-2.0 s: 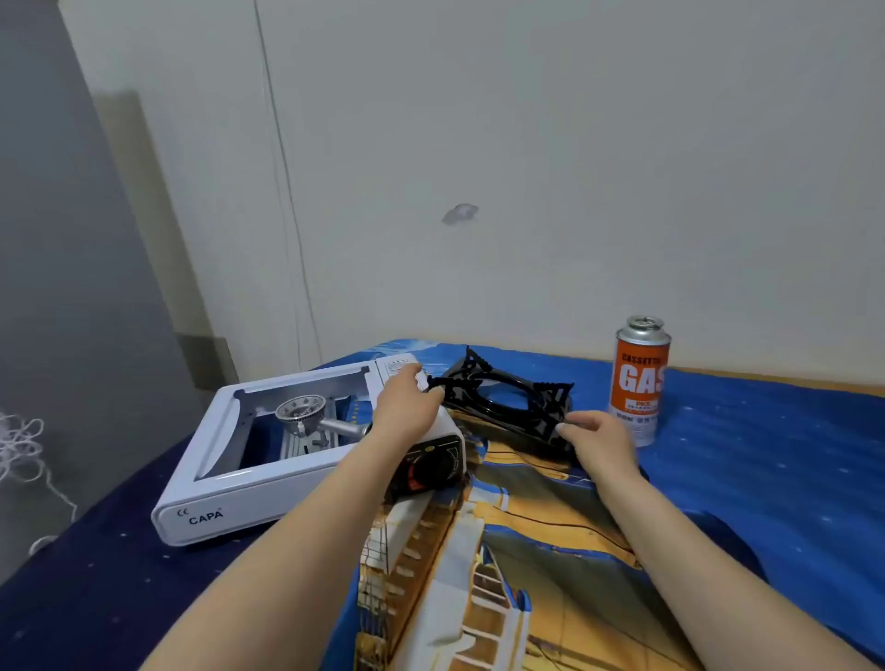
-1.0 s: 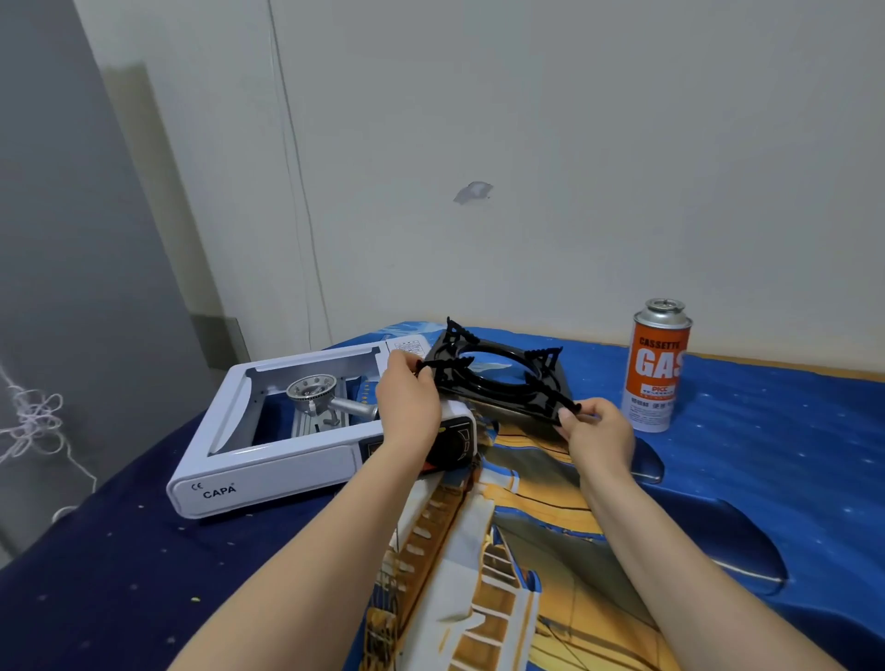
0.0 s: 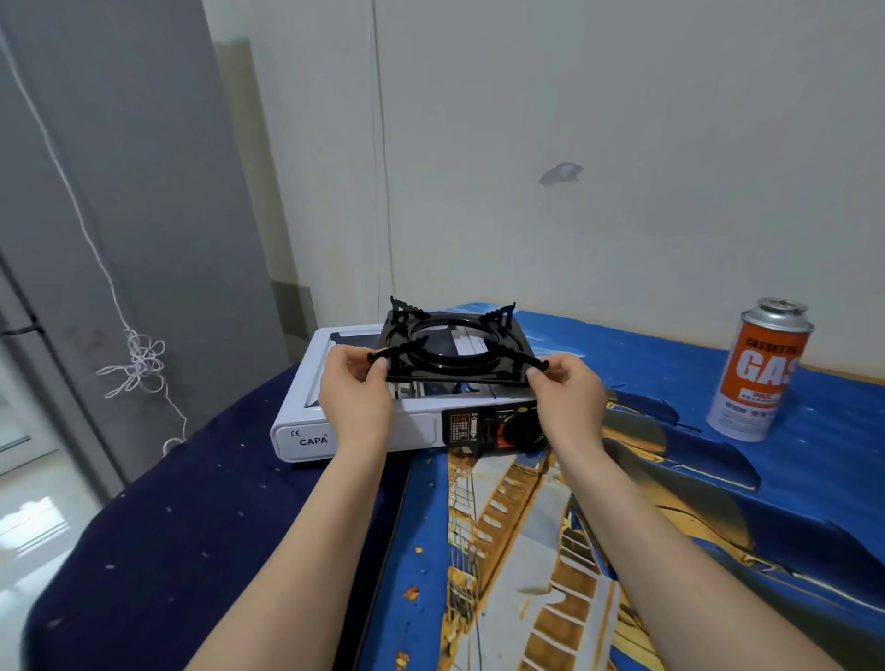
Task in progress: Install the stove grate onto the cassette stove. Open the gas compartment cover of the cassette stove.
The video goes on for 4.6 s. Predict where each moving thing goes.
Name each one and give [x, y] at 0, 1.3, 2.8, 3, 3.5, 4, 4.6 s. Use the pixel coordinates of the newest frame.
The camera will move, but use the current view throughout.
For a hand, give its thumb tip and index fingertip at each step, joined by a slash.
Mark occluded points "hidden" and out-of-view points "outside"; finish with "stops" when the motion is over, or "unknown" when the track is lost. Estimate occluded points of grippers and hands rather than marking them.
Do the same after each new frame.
black stove grate: [454, 344] [390, 357] [392, 360] [391, 361] [393, 359] [405, 353] [405, 355]
left hand: [378, 358]/[374, 356] [308, 375]/[304, 373] [292, 386]/[283, 448] [334, 386]/[329, 440] [399, 388]/[325, 454] [392, 389]/[321, 424] [412, 394]/[369, 432]
right hand: [533, 366]/[531, 368] [471, 363]/[473, 361] [531, 362]/[541, 355] [537, 371]/[540, 381] [524, 384]/[524, 387] [512, 408]/[514, 396] [545, 370]/[539, 377]

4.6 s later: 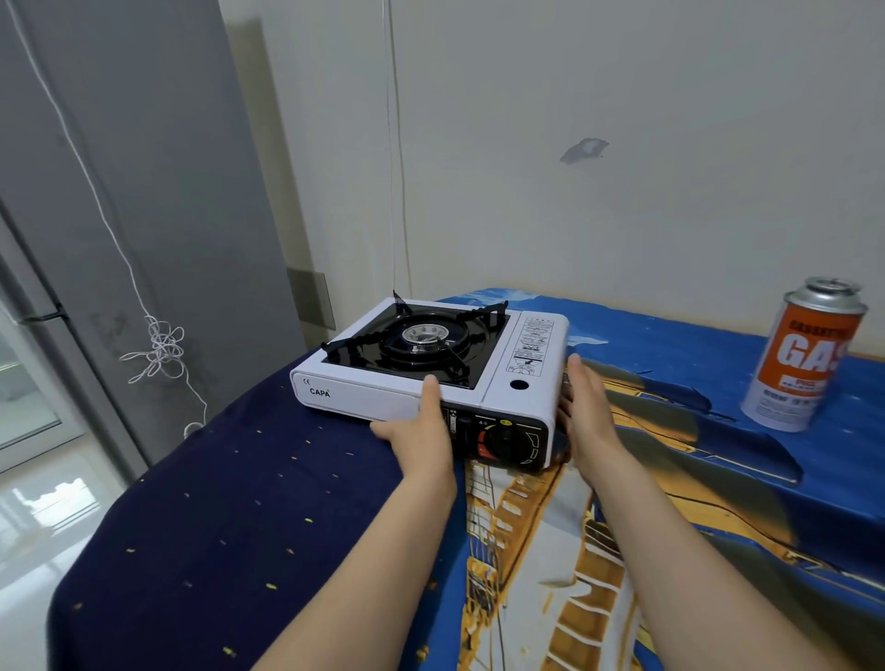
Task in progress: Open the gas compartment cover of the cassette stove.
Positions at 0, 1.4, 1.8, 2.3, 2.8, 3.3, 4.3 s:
black stove grate: [423, 339] [446, 336] [447, 336] [462, 327] [465, 326] [481, 324] [477, 322]
white cassette stove: [437, 371] [467, 375] [467, 375] [481, 367] [483, 365] [493, 363] [491, 359]
left hand: [431, 378]/[387, 417] [404, 393]/[385, 395] [428, 395]/[407, 393] [398, 385]/[394, 376] [405, 394]/[382, 379] [396, 386]/[381, 366] [409, 385]/[414, 362]
right hand: [570, 354]/[563, 362] [606, 356]/[625, 354] [606, 357]/[616, 355] [617, 365]/[620, 361] [617, 367]/[607, 375] [616, 371]/[613, 389] [430, 418]/[434, 377]

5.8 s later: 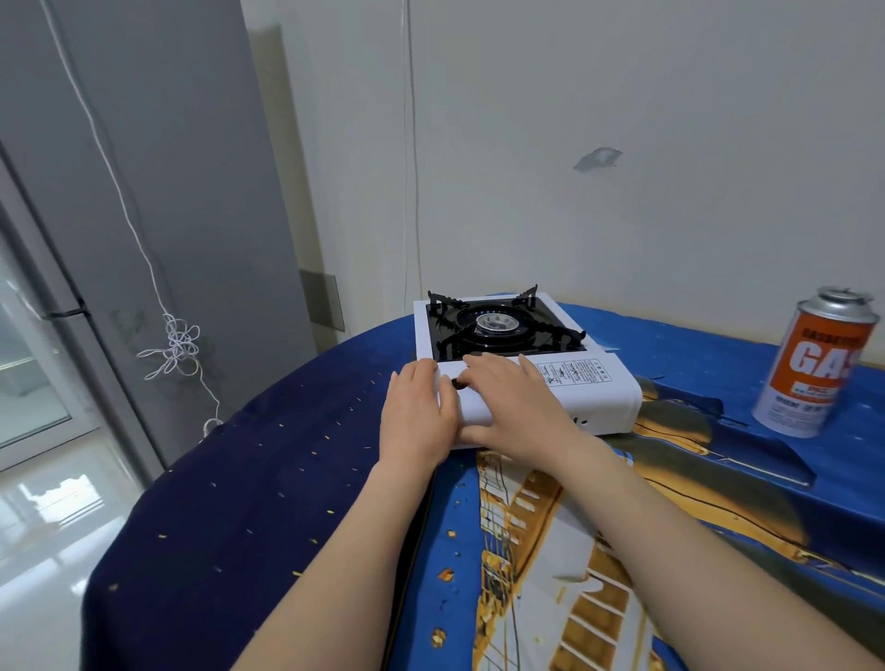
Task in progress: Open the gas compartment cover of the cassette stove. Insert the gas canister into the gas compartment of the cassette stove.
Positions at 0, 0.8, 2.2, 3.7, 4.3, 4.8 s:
left hand: [442, 377]/[440, 378] [439, 384]/[397, 389] [416, 391]/[430, 382] [407, 423]/[413, 391] [398, 418]/[404, 392] [532, 376]/[542, 334]
right hand: [453, 430]/[459, 381] [622, 383]/[622, 396] [610, 385]/[615, 399] [619, 408]/[618, 387] [633, 396]/[627, 387] [695, 374]/[713, 358]

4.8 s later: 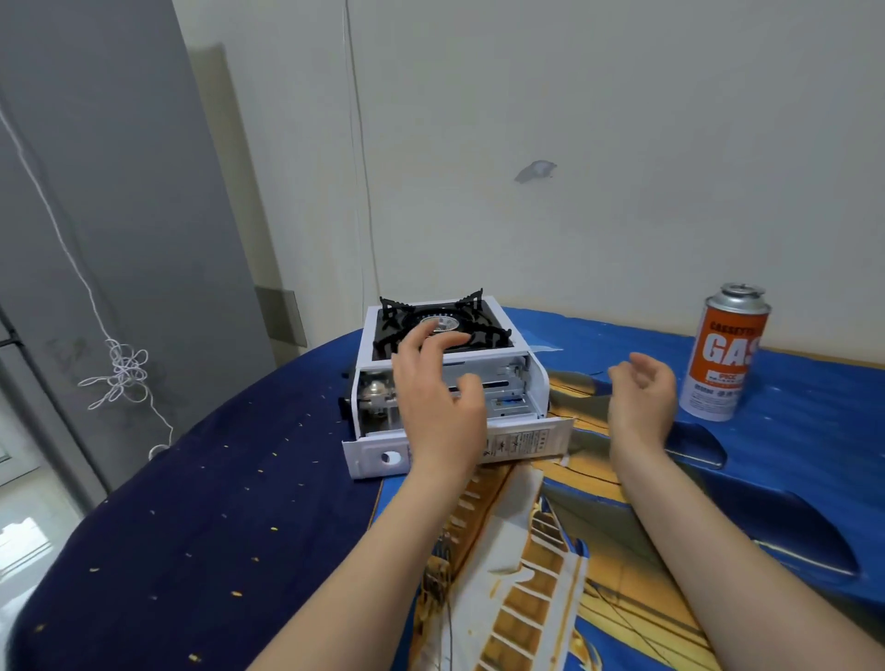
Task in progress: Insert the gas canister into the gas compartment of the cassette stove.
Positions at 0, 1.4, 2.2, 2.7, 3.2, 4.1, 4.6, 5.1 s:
orange and white gas canister: [725, 353] [728, 351] [694, 332] [608, 320] [516, 331] [456, 348] [457, 353] [465, 372]
left hand: [461, 380]/[468, 340] [729, 368]/[688, 344] [708, 361]/[684, 319] [630, 321]/[590, 312] [531, 335]/[510, 323] [397, 379]/[409, 372] [405, 378]/[414, 378] [389, 378]/[396, 376]
right hand: [617, 369]/[633, 353] [714, 364]/[768, 348] [674, 363]/[712, 322] [596, 349]/[634, 300] [511, 366]/[517, 288] [448, 383]/[450, 321] [449, 384]/[446, 326] [459, 391]/[443, 344]

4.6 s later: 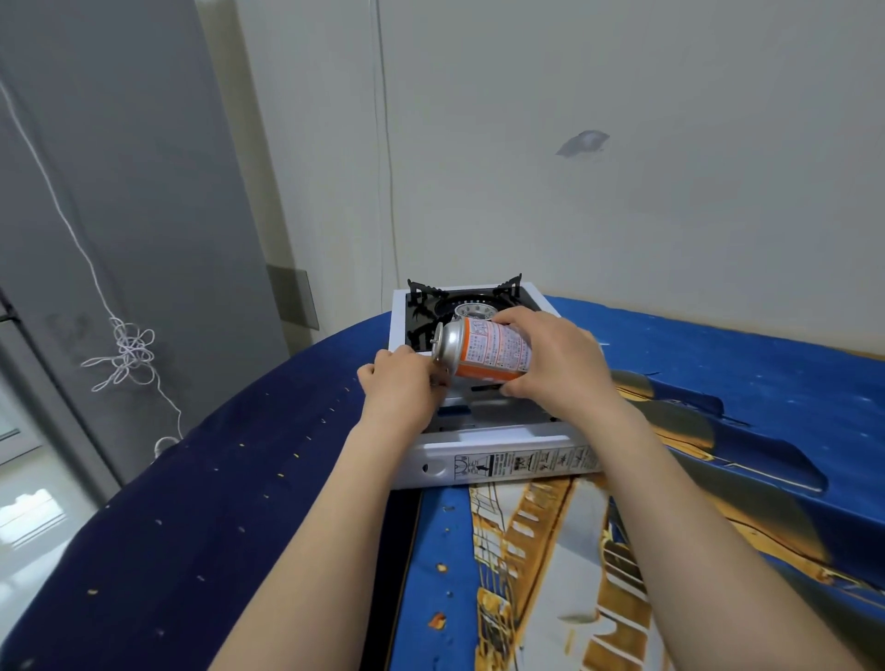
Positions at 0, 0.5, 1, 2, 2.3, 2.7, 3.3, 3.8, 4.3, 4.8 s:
orange and white gas canister: [509, 351] [517, 373] [513, 384] [510, 393] stops
left hand: [443, 377]/[453, 377] [425, 376]/[432, 374] [424, 376]/[430, 376] [424, 376]/[431, 375] [424, 375]/[428, 377] [424, 375]/[428, 379] [424, 376]/[430, 377] [424, 377]/[434, 371] [420, 372]/[442, 369] [414, 372]/[442, 369]
right hand: [496, 387]/[494, 318] [507, 394]/[490, 339] [510, 400]/[485, 351] [504, 426]/[483, 363] [500, 425]/[480, 362] [502, 424]/[485, 361] [501, 425]/[487, 377] [501, 422]/[483, 365] [488, 424]/[480, 362] [487, 403]/[480, 370]

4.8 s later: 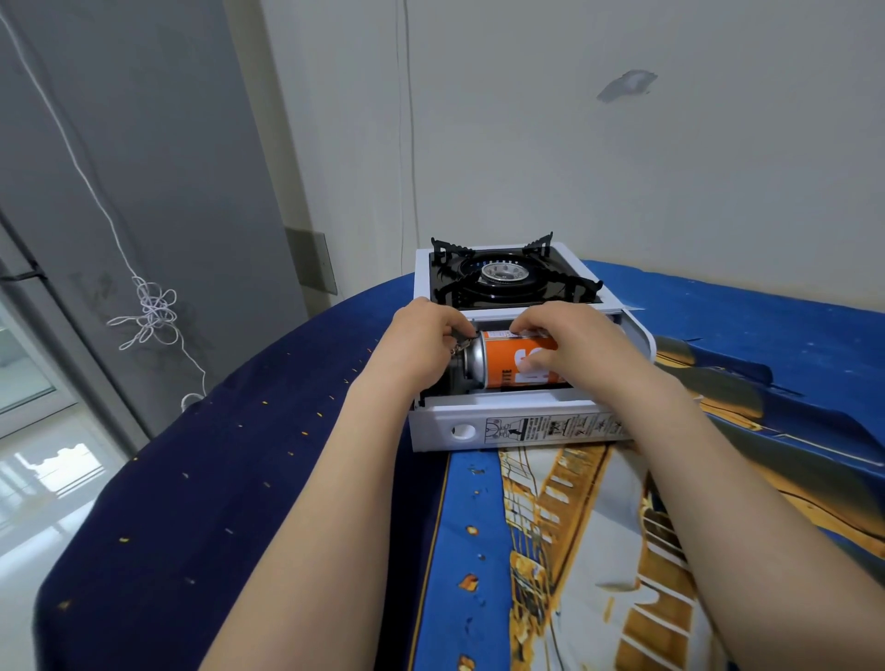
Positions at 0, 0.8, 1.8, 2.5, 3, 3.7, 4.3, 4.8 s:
orange and white gas canister: [541, 357] [542, 356] [541, 356] [540, 357] [540, 357] [539, 355] [546, 354] [562, 351]
left hand: [443, 330]/[472, 327] [434, 333]/[463, 329] [434, 333]/[469, 329] [435, 336]/[467, 332] [441, 336]/[470, 335] [492, 345]/[478, 331] [518, 325]/[510, 306] [553, 401]/[546, 377]
right hand: [519, 364]/[512, 329] [518, 367]/[508, 319] [520, 363]/[512, 310] [521, 360]/[512, 309] [519, 365]/[511, 313] [505, 355]/[505, 311] [528, 333]/[529, 302] [577, 380]/[564, 352]

